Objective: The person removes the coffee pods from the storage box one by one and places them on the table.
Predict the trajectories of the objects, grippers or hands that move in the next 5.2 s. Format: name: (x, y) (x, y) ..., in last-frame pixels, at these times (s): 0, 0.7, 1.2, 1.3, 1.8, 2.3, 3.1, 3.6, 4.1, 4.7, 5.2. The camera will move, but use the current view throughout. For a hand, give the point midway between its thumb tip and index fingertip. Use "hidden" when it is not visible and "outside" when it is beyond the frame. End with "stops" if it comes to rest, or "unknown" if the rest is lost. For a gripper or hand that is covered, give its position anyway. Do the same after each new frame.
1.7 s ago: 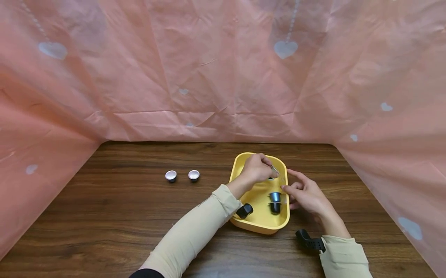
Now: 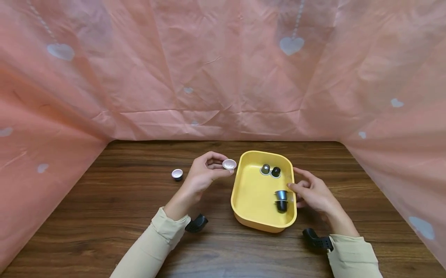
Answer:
coffee pod with silver foil lid: (229, 165) (197, 176) (197, 184) (197, 185) (196, 187) (196, 188) stops
left hand: (234, 166) (203, 176) (204, 184) (204, 185) (203, 188) (202, 190) (202, 186) (178, 161) (180, 162) (203, 157) (231, 153)

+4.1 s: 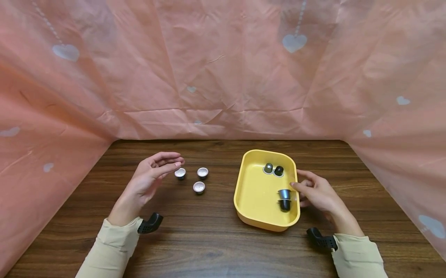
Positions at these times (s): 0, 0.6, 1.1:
left hand: (183, 160) (205, 155) (234, 151)

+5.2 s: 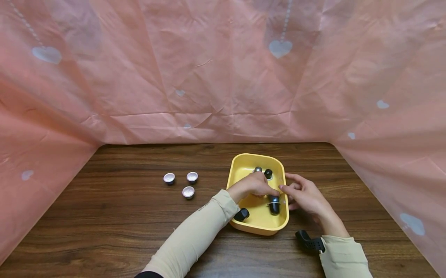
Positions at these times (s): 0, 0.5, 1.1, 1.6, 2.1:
blue coffee pod: (274, 198) (272, 200) (269, 198) (262, 181) (258, 167)
left hand: (276, 195) (276, 198) (276, 197) (268, 183) (264, 169)

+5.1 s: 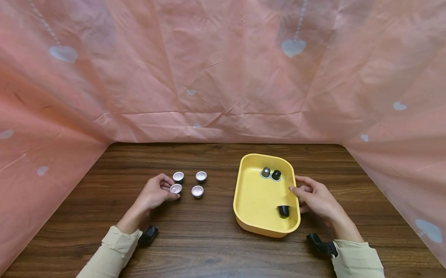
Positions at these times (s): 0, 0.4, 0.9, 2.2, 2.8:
left hand: (180, 192) (180, 192) (181, 192) (164, 160) (186, 160)

